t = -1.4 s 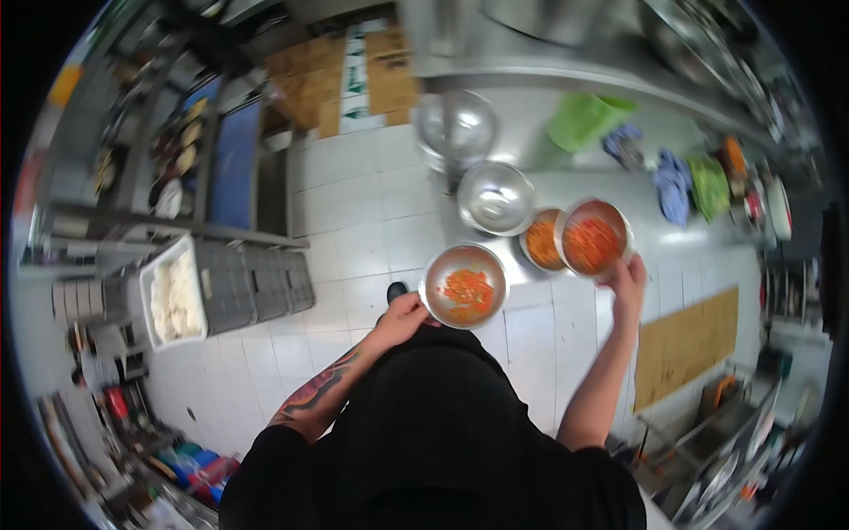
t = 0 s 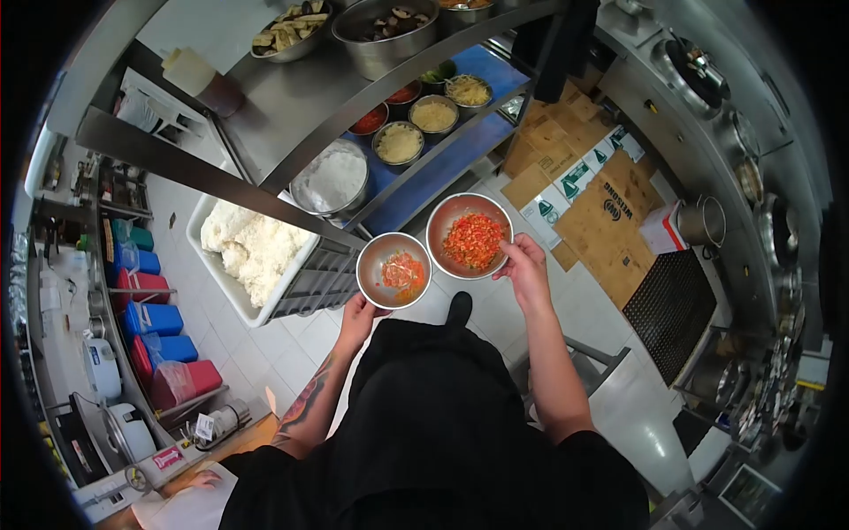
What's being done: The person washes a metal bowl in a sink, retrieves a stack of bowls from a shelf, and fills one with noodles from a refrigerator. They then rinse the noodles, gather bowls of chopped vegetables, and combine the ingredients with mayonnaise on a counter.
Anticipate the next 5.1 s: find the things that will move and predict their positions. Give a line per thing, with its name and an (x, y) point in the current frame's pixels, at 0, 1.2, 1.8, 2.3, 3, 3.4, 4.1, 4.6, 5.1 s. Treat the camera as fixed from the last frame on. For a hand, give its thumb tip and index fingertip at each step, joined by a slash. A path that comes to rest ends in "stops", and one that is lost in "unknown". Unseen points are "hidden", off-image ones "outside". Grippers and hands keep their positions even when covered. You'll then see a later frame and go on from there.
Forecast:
steel bowl with a little chopped chili: (394, 270) (393, 258) (388, 266) (376, 280) (366, 286) (371, 276) (381, 263) (383, 259) (384, 216)
steel bowl full of chopped red chili: (470, 236) (431, 228) (424, 246) (411, 260) (403, 264) (408, 257) (420, 247) (423, 242) (426, 217)
small steel canister for minced garlic: (398, 143) (398, 143) (398, 143) (398, 143) (410, 146) (463, 171) (482, 165) (488, 164) (544, 170)
left hand: (377, 291)/(386, 291) (414, 271)/(420, 268) (416, 274)/(420, 271) (405, 288)/(409, 283) (398, 293)/(403, 289) (404, 286)/(408, 279) (413, 275)/(419, 270) (416, 271)/(421, 265) (409, 240)/(418, 239)
right hand: (508, 237)/(511, 244) (452, 211)/(459, 209) (455, 181)/(455, 184) (413, 144)/(417, 148) (428, 154)/(432, 153) (480, 180)/(485, 179) (498, 174)/(504, 174) (504, 174)/(511, 174) (554, 187)/(557, 189)

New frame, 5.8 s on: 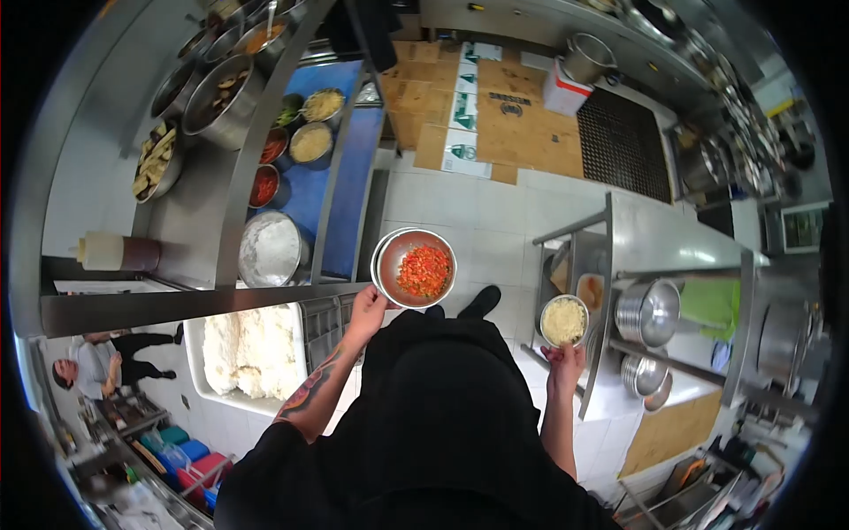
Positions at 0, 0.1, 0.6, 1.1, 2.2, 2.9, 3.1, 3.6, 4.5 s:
steel bowl with a little chopped chili: (377, 262) (390, 266) (474, 303) (535, 389) (620, 390) (631, 365) (630, 365) (631, 383) (621, 386)
steel bowl full of chopped red chili: (417, 268) (432, 275) (512, 337) (561, 420) (636, 417) (651, 387) (658, 395) (678, 353) (674, 350)
steel bowl of shredded carrot: (658, 390) (658, 390) (658, 390) (658, 390) (671, 437) (647, 415) hidden hidden hidden
small steel canister for minced garlic: (564, 321) (570, 349) (620, 447) (682, 402) (694, 388) (694, 388) (694, 388) (694, 388) (695, 397)
left hand: (386, 287)/(394, 288) (398, 293)/(405, 294) (495, 355)/(499, 356) (546, 434)/(548, 432) (631, 427)/(632, 425) (646, 405)/(642, 407) (645, 403)/(642, 403) (635, 401)/(633, 402) (639, 409)/(638, 400)
right hand: (566, 337)/(567, 340) (572, 362)/(573, 366) (615, 459)/(616, 460) (680, 406)/(676, 404) (662, 444)/(662, 450) (674, 411)/(671, 410) (678, 410)/(680, 412) (685, 367)/(683, 371) (694, 404)/(693, 407)

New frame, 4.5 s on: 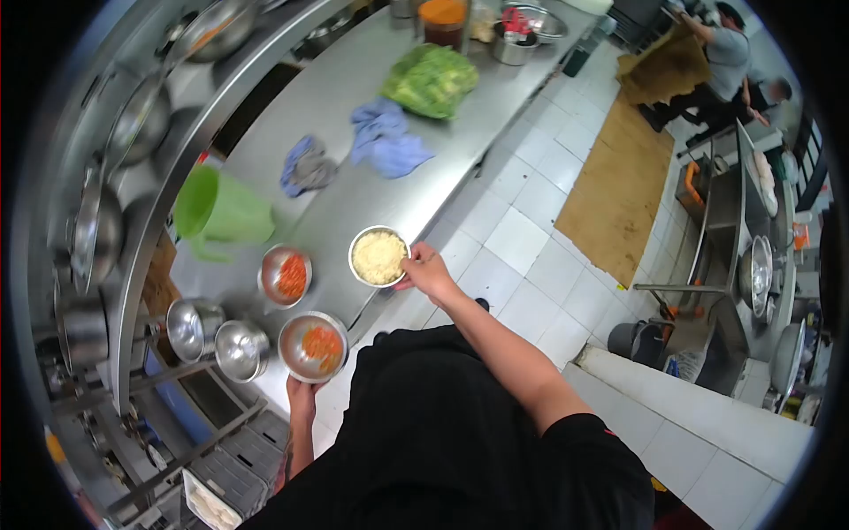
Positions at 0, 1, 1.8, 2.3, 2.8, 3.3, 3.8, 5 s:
steel bowl with a little chopped chili: (313, 347) (581, 89) (536, 16) stops
small steel canister for minced garlic: (379, 257) (657, 174) outside outside stops
plastic mayonnaise jar: hidden hidden outside outside outside outside outside (580, 13)
left hand: (310, 365)/(309, 355) (579, 75)/(578, 76) (565, 18)/(560, 21) (578, 18)/(577, 22) outside outside outside (569, 6)/(571, 13)
right hand: (402, 256)/(411, 257) (661, 186)/(661, 189) (615, 2)/(616, 2) outside outside outside outside outside

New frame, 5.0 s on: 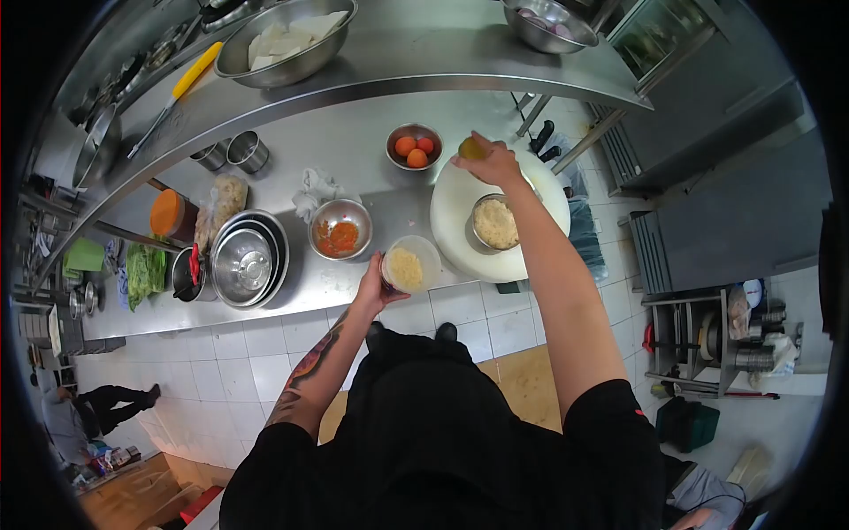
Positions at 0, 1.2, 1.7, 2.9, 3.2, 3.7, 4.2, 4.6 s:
small steel canister for minced garlic: (494, 223) (451, 247) (398, 230) (475, 262) (477, 259) (426, 240) (518, 227) (520, 224)
plastic mayonnaise jar: (410, 265) (399, 261) (399, 261) (399, 261) (399, 261) (399, 261) (396, 258) (371, 257)
gold jar lid: (474, 151) (482, 177) stops
left hand: (378, 247)/(400, 253) (426, 243)/(430, 242) (360, 241)/(366, 225) (419, 259)/(424, 232) (417, 274)/(416, 230) (394, 282)/(410, 268) (375, 261)/(369, 259) (351, 262)/(345, 261)
right hand: (456, 159)/(480, 132) (501, 227)/(452, 220) (387, 246)/(392, 201) (517, 253)/(492, 241) (518, 251)/(488, 239) (441, 230)/(443, 204) (545, 221)/(535, 227) (504, 273)/(498, 269)

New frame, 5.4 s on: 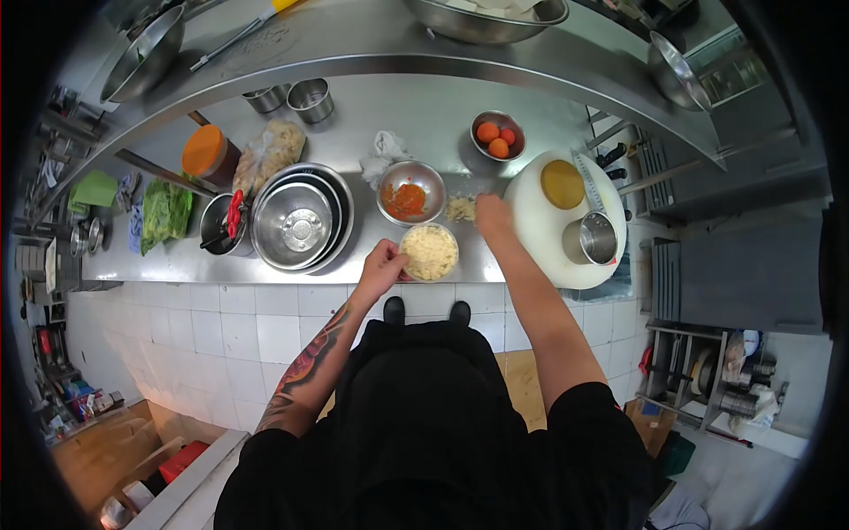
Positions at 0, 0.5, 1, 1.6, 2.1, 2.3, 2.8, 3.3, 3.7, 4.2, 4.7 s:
plastic mayonnaise jar: (428, 252) (426, 251) (425, 249) (427, 249) (414, 290) (413, 304) (403, 326) (411, 328) (426, 313) (437, 300) (425, 310)
left hand: (407, 253)/(400, 252) (403, 252)/(397, 253) (401, 251)/(396, 253) (405, 256)/(399, 259) (394, 302)/(389, 302) (392, 316)/(388, 314) (386, 341)/(381, 340) (394, 341)/(386, 343) (408, 319)/(402, 321) (422, 304)/(416, 308) (419, 307)/(416, 309)
right hand: (484, 206)/(482, 204) (487, 201)/(482, 198) (480, 209)/(476, 209) (659, 201)/(663, 192) (476, 274)/(498, 244) (463, 228)/(492, 202) (463, 190)/(487, 171) (451, 210)/(450, 189) (461, 257)/(461, 231) (445, 254)/(439, 228) (423, 286)/(423, 284)

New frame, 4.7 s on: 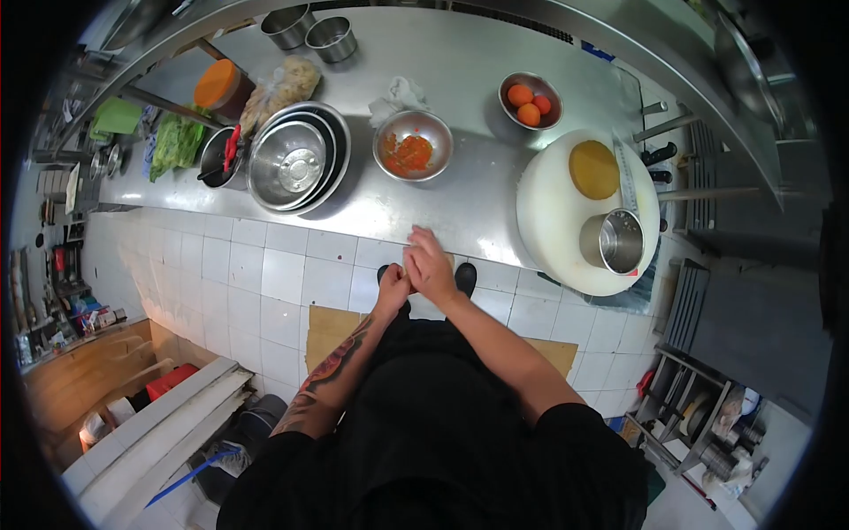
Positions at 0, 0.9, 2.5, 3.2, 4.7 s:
plastic mayonnaise jar: (414, 276) (407, 270) (486, 196) (458, 200) (692, 25)
gold jar lid: (593, 170) (593, 170) (557, 155) (475, 189) hidden
left hand: (410, 271)/(406, 272) (391, 279)/(384, 280) (331, 315)/(331, 310) (402, 230)/(415, 223) (529, 204)/(545, 183)
right hand: (410, 250)/(411, 248) (395, 297)/(395, 265) (556, 194)/(541, 129) (460, 218)/(462, 160) unknown

